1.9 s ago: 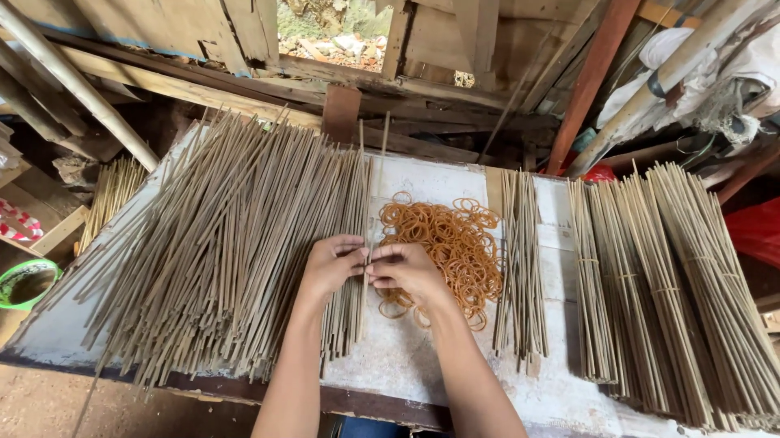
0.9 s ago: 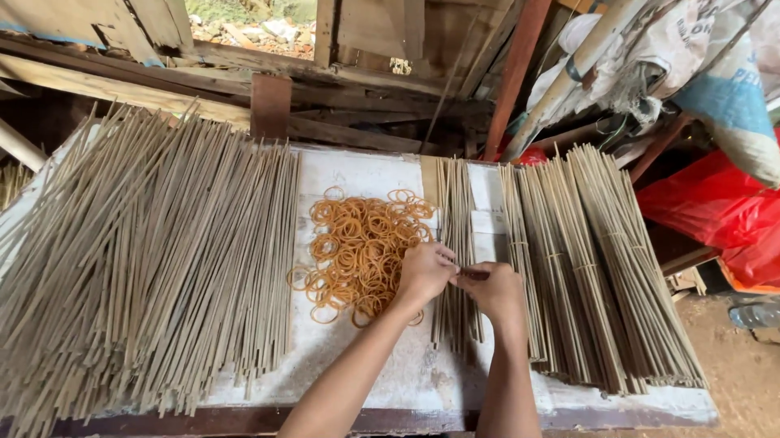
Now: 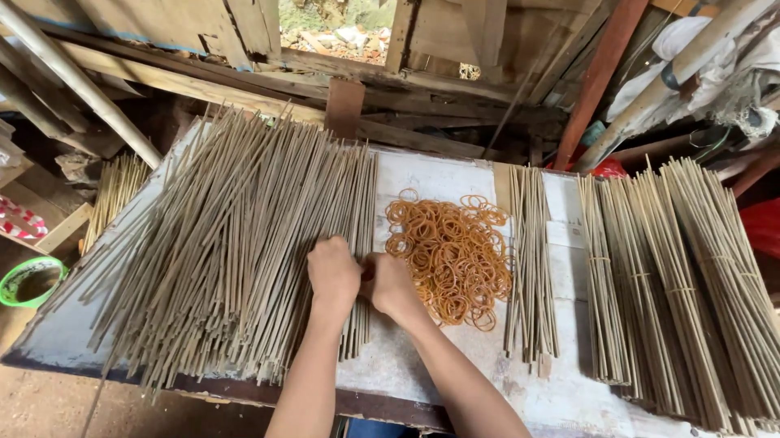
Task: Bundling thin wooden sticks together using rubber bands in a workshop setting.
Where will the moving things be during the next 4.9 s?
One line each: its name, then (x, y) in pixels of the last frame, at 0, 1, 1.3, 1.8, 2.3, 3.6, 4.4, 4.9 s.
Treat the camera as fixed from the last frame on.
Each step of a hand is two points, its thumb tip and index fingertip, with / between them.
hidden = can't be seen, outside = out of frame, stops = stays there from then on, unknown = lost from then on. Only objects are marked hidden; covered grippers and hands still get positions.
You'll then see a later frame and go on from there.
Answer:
small bunch of thin wooden sticks: hidden (363, 234) (393, 229) (536, 265) (515, 266) hidden hidden hidden
small bunch of thin wooden sticks: hidden hidden hidden hidden hidden (368, 239) (516, 256) (523, 266)
left hand: (342, 259)/(343, 261) (362, 242)/(355, 232) (395, 243)/(388, 232) (539, 287)/(532, 273) (508, 273)/(507, 263) (367, 252)/(357, 243) (519, 279)/(517, 266) (518, 279)/(521, 269)
right hand: (356, 288)/(358, 278) (362, 273)/(362, 264) (386, 273)/(389, 263) (534, 300)/(533, 289) (506, 285)/(513, 273) (356, 286)/(376, 263) (512, 290)/(516, 276) (513, 297)/(532, 289)

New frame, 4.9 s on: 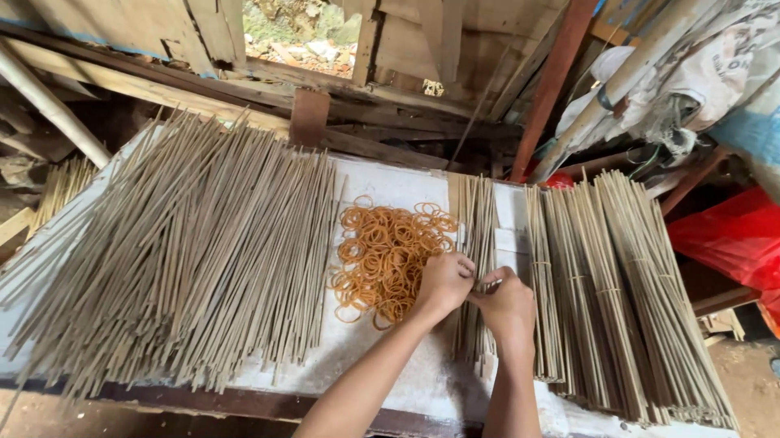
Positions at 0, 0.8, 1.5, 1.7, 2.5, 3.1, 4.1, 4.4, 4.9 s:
small bunch of thin wooden sticks: hidden hidden (339, 245) (383, 239) (482, 265) hidden hidden hidden hidden
left hand: (472, 280)/(476, 271) (308, 266)/(308, 261) (338, 259)/(334, 247) (379, 254)/(379, 241) (475, 273)/(482, 266) (298, 263)/(302, 262) (320, 273)/(320, 267) (322, 278)/(319, 266) (324, 282)/(322, 270)
right hand: (466, 297)/(484, 289) (324, 292)/(329, 285) (341, 274)/(341, 261) (376, 273)/(381, 258) (479, 284)/(486, 272) (336, 293)/(340, 284) (321, 293)/(329, 282) (324, 289)/(336, 279) (332, 289)/(341, 276)

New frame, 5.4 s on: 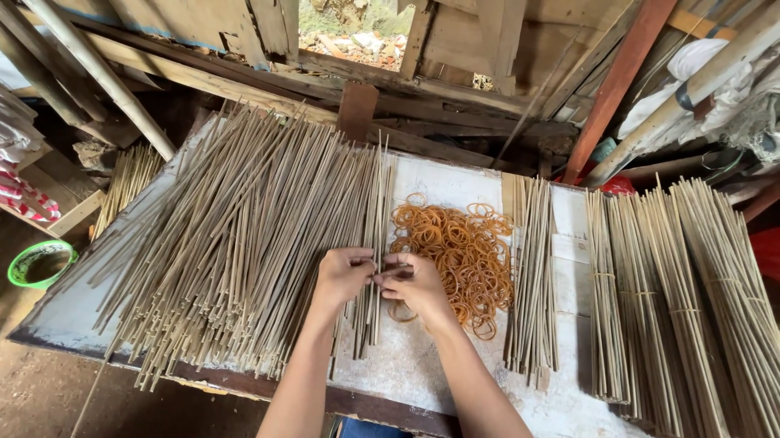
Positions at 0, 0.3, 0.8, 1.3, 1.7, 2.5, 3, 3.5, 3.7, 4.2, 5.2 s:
small bunch of thin wooden sticks: (378, 246) (391, 231) (536, 268) (528, 276) hidden hidden hidden hidden hidden hidden hidden
small bunch of thin wooden sticks: hidden hidden hidden hidden hidden (385, 251) (450, 248) (537, 278) (534, 277) hidden hidden
left hand: (371, 271)/(373, 259) (382, 262)/(382, 256) (533, 287)/(532, 282) (532, 288)/(528, 282) (401, 253)/(389, 257) (381, 269)/(375, 259) (448, 273)/(447, 258) (529, 289)/(538, 283) (527, 288)/(537, 284) (365, 244)/(372, 245) (362, 263)/(356, 259)
right hand: (381, 281)/(386, 261) (387, 274)/(392, 261) (525, 295)/(536, 283) (527, 295)/(541, 286) (415, 302)/(417, 294) (386, 282)/(392, 267) (444, 283)/(451, 268) (533, 301)/(535, 294) (533, 301)/(531, 295) (406, 289)/(405, 282) (370, 281)/(370, 273)

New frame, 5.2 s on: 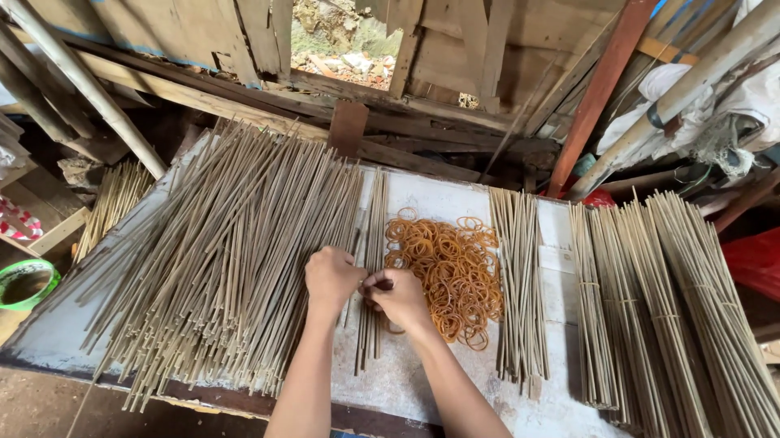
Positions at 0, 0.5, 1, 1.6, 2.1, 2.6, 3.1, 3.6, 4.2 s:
small bunch of thin wooden sticks: (363, 268) (387, 238) (519, 282) hidden hidden hidden hidden hidden hidden
small bunch of thin wooden sticks: hidden hidden hidden hidden hidden hidden (361, 262) (455, 241) (517, 290)
left hand: (356, 276)/(351, 272) (385, 271)/(384, 259) (524, 308)/(522, 302) (466, 283)/(470, 289) (330, 282)/(335, 281) (340, 284)/(346, 285) (358, 268)/(355, 260) (449, 268)/(447, 252) (517, 299)/(516, 288)
right hand: (365, 292)/(365, 285) (385, 289)/(391, 274) (520, 323)/(514, 315) (470, 302)/(483, 289) (369, 315)/(367, 310) (361, 311)/(365, 311) (359, 292)/(365, 278) (450, 294)/(455, 267) (511, 311)/(522, 302)

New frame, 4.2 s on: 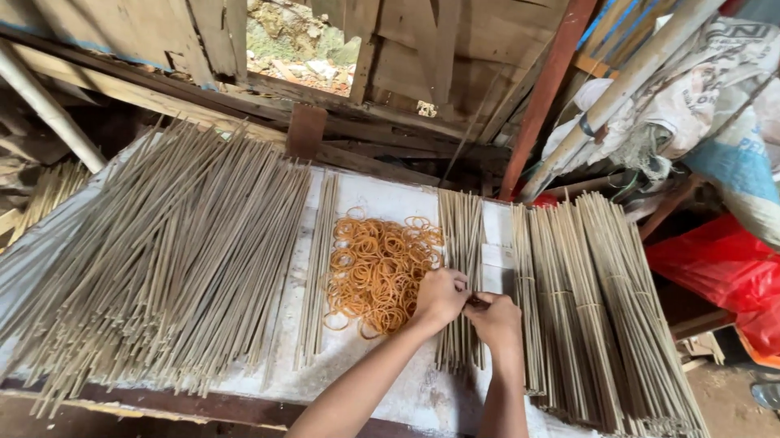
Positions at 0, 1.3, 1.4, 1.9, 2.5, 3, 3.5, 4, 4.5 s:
small bunch of thin wooden sticks: hidden hidden (312, 269) (394, 264) (472, 285) hidden hidden hidden hidden
left hand: (468, 294)/(468, 285) (301, 275)/(297, 271) (308, 273)/(302, 267) (388, 278)/(392, 267) (463, 293)/(475, 283) (354, 267)/(358, 265) (305, 271)/(313, 269) (314, 274)/(309, 273) (323, 277)/(310, 276)
right hand: (463, 306)/(474, 298) (315, 301)/(313, 295) (310, 298)/(314, 286) (389, 294)/(389, 279) (468, 304)/(470, 297) (376, 301)/(376, 293) (331, 309)/(331, 307) (334, 307)/(324, 303) (324, 296)/(323, 292)

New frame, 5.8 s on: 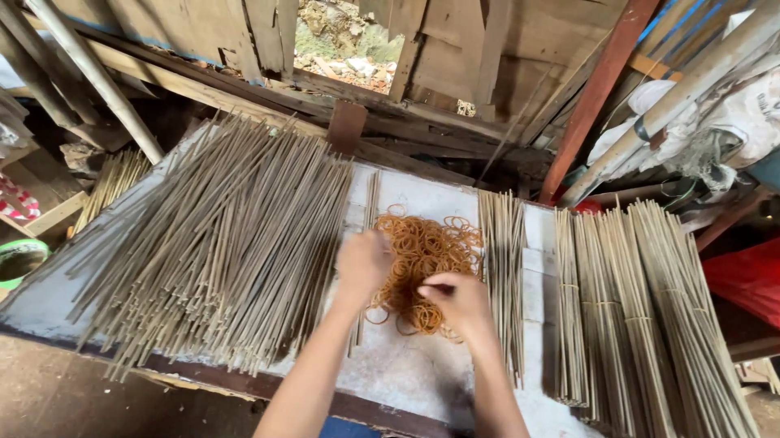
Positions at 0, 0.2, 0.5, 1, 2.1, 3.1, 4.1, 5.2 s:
small bunch of thin wooden sticks: hidden hidden hidden hidden hidden hidden (326, 251) (509, 284)
left hand: (382, 257)/(383, 256) (310, 260)/(313, 258) (308, 266)/(314, 266) (309, 266)/(315, 270) (428, 288)/(421, 264) (461, 283)/(457, 272) (310, 253)/(309, 253) (507, 283)/(506, 273)
right hand: (421, 292)/(421, 284) (355, 300)/(357, 294) (340, 302)/(344, 286) (332, 283)/(337, 283) (419, 268)/(423, 256) (481, 276)/(489, 267) (328, 270)/(329, 273) (506, 294)/(512, 285)

